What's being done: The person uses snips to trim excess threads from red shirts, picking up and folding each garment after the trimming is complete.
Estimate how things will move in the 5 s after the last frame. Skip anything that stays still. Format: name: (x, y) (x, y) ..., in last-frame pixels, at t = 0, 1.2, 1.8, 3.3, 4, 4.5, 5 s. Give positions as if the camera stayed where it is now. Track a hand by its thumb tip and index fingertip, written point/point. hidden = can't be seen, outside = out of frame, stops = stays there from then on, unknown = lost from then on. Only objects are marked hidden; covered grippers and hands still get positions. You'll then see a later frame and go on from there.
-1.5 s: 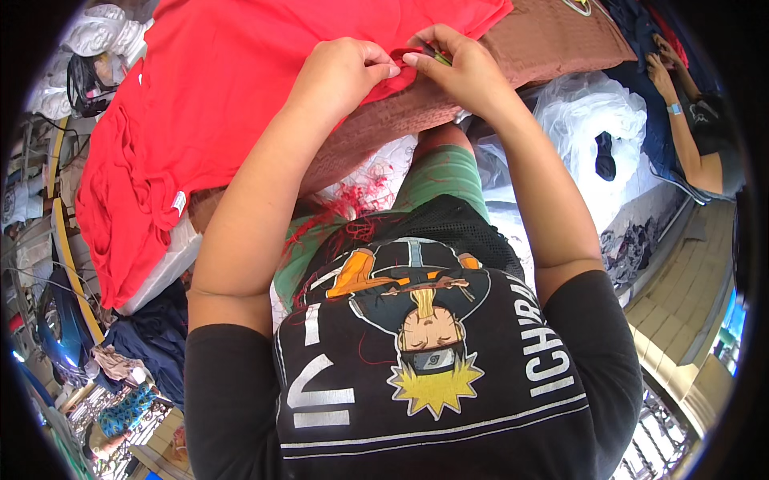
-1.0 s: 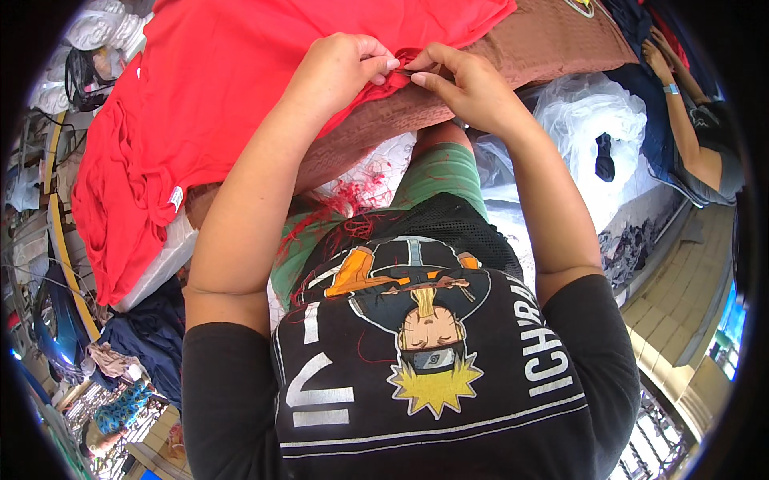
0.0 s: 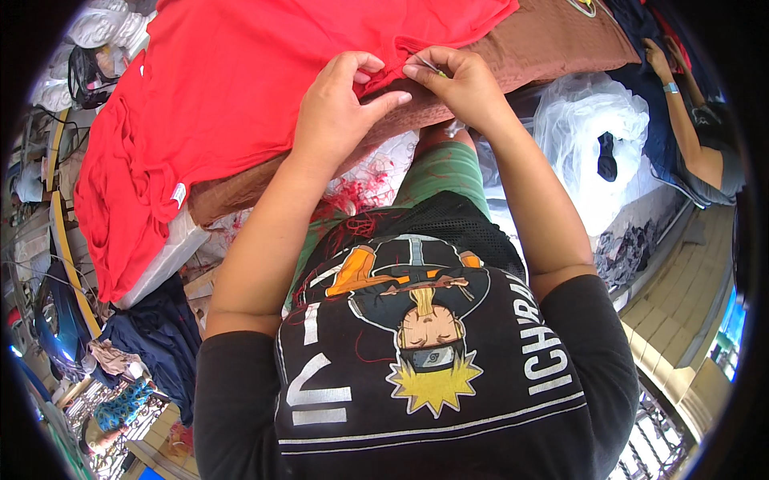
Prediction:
red sleeveless shirt: (258, 70) (257, 59) (256, 71) (263, 57) stops
yellow-green thread snips: (435, 68) (440, 69) (446, 71) (462, 69) (469, 68) (468, 69) (443, 86)
left hand: (397, 94)/(375, 65) (338, 74)/(352, 102) (364, 87)/(361, 85) (398, 65)/(419, 49) (397, 73)/(389, 48) (397, 61)/(395, 54) (393, 56)/(395, 56)
right hand: (405, 72)/(407, 65) (420, 76)/(435, 63) (418, 70)/(425, 66) (428, 65)/(426, 85) (435, 51)/(440, 75) (423, 63)/(422, 77) (430, 95)/(442, 76)

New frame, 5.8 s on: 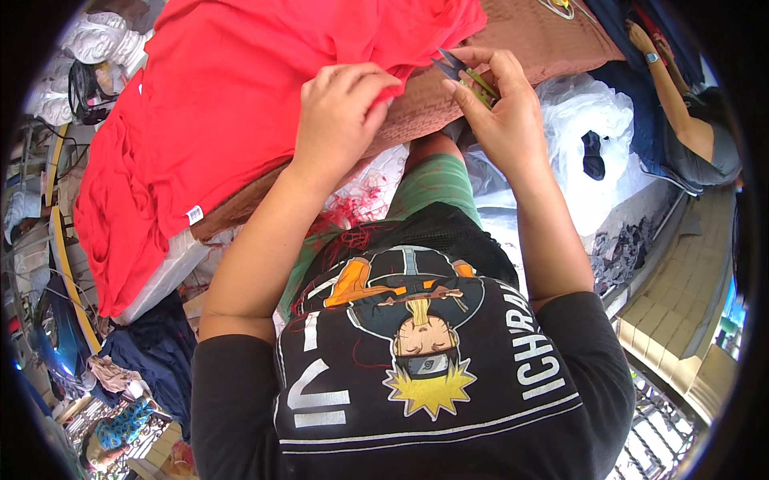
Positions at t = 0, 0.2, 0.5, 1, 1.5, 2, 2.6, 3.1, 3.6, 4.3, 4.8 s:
red sleeveless shirt: (264, 77) (263, 76) (257, 77) (294, 63) (306, 25) outside (257, 1) (294, 47) (310, 62) stops
yellow-green thread snips: (469, 77) (460, 80) (424, 78) (528, 52) (519, 63) hidden (577, 41) (494, 50) (520, 54) (393, 103) (393, 102)
left hand: (389, 99)/(392, 78) (377, 77)/(379, 66) (380, 83)/(382, 70) (375, 157)/(374, 150) (447, 83)/(435, 67) unknown
right hand: (453, 81)/(461, 59) (445, 88)/(448, 64) (415, 89)/(412, 66) (505, 51)/(515, 33) (505, 47)/(504, 64) unknown

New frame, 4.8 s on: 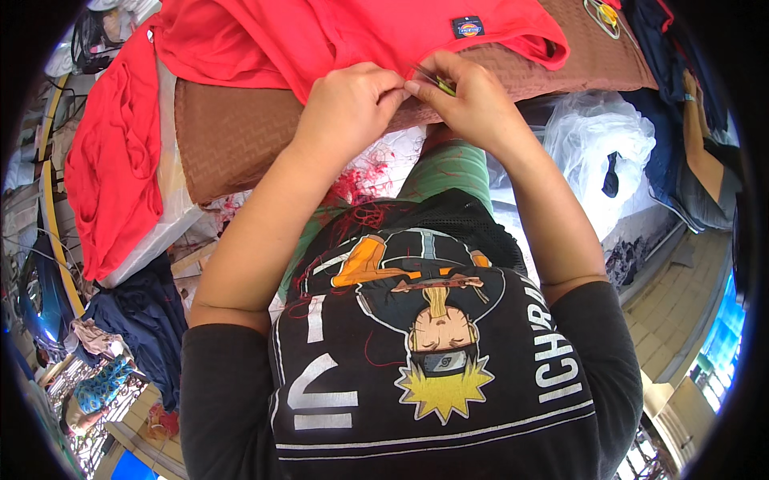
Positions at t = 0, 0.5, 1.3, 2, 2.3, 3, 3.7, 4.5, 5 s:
yellow-green thread snips: (439, 83) (432, 90) (445, 85) (431, 88) (433, 90) (416, 93) (439, 79) (435, 91) (422, 89)
left hand: (401, 93)/(398, 83) (395, 81)/(391, 82) (378, 118)/(371, 94) (379, 83)/(374, 81) (376, 78)/(371, 76) (388, 80)/(377, 92) (388, 76)/(392, 52) (389, 76)/(386, 80) (390, 74)/(387, 79)
right hand: (417, 83)/(426, 79) (433, 98)/(432, 83) (433, 93)/(432, 73) (418, 94)/(414, 80) (421, 100)/(416, 80) (422, 98)/(419, 80) (410, 89)/(412, 87) (412, 100)/(419, 86) (413, 94)/(420, 84)

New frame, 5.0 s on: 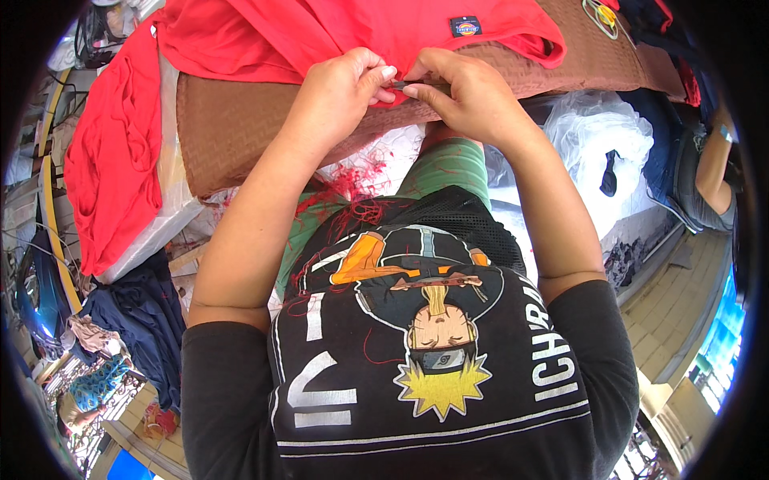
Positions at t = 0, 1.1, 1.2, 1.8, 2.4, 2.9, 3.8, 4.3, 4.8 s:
yellow-green thread snips: (421, 84) (425, 91) (428, 90) (401, 74) (419, 73) (419, 74) (414, 83) (409, 77) (407, 94)
left hand: (389, 70)/(386, 75) (346, 64)/(343, 59) (352, 62)/(347, 55) (364, 53)/(364, 52) (371, 74)/(369, 74) (378, 79)/(374, 77) (367, 65)/(368, 73) (353, 84)/(354, 64) (362, 95)/(360, 89)
right hand: (411, 89)/(419, 79) (402, 99)/(406, 91) (403, 96)/(407, 91) (372, 83)/(378, 75) (392, 75)/(388, 81) (390, 72)/(397, 68) (405, 89)/(407, 74) (381, 86)/(382, 80) (384, 108)/(389, 96)

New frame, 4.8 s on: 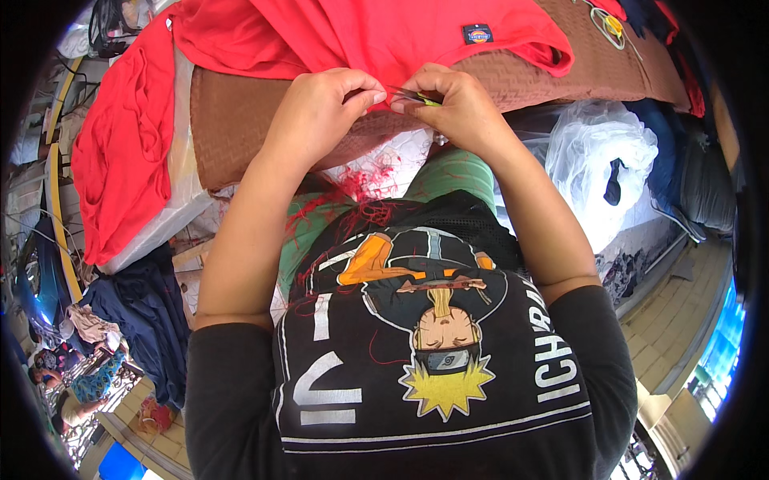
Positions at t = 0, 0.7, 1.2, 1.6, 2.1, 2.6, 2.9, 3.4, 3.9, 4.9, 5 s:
red sleeveless shirt: (363, 29) (362, 29) (365, 26) (373, 27) (373, 16) (371, 23) (369, 21) (369, 21) (366, 20) outside outside
yellow-green thread snips: (419, 97) (425, 93) (423, 92) (470, 60) (492, 78) (445, 105) (444, 103) (445, 104) (466, 89) (455, 21) (513, 0)
left hand: (376, 96)/(374, 90) (379, 87)/(377, 87) (385, 85)/(384, 85) (315, 37)/(323, 62) (412, 116)/(408, 79) (392, 110)/(402, 94) (391, 102)/(392, 94) (389, 105)/(394, 97) (380, 114)/(381, 110) outside outside
right hand: (396, 109)/(402, 98) (407, 99)/(407, 94) (406, 101)/(408, 92) (450, 72)/(450, 54) (466, 79)/(464, 68) (422, 110)/(427, 106) (423, 109)/(428, 105) (424, 109)/(429, 104) (448, 92)/(449, 85) (409, 9)/outside outside

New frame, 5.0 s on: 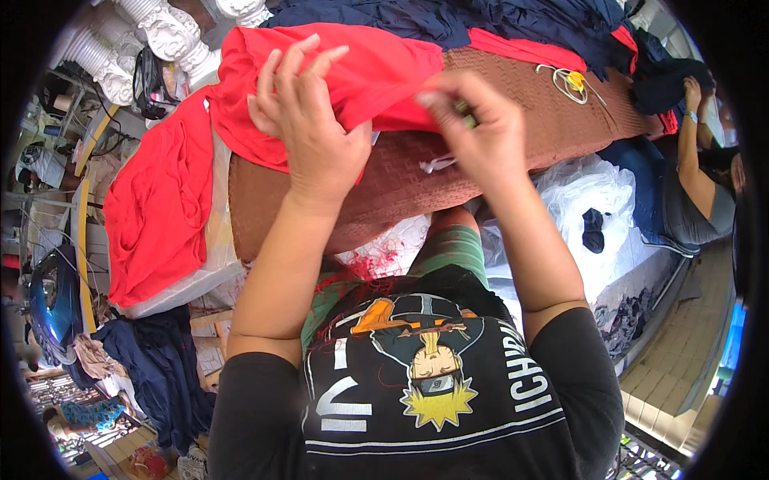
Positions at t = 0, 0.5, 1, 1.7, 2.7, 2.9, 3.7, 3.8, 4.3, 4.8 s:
red sleeveless shirt: (342, 86) (328, 98) (345, 124) (351, 127) (361, 117) (359, 120) (358, 122) (359, 123) (363, 132) (370, 126)
yellow-green thread snips: (463, 113) (480, 116) (465, 145) (470, 142) (466, 139) (458, 150) (456, 163) (450, 166) (481, 151) (429, 206)
left hand: (353, 106)/(347, 57) (372, 114)/(373, 80) (393, 175)/(403, 166) (393, 174)/(400, 165) (383, 167)/(391, 160) (405, 157)/(405, 138) (406, 158)/(409, 156) (406, 157)/(409, 155) (344, 175)/(358, 185) (290, 108)/(291, 77)
right hand: (419, 101)/(430, 90) (433, 105)/(450, 120) (437, 150)/(450, 128) (458, 153)/(461, 130) (431, 136)/(438, 123) (423, 144)/(429, 135) (438, 170)/(449, 155) (438, 176)/(448, 161) (464, 159)/(471, 138) (427, 211)/(411, 193)

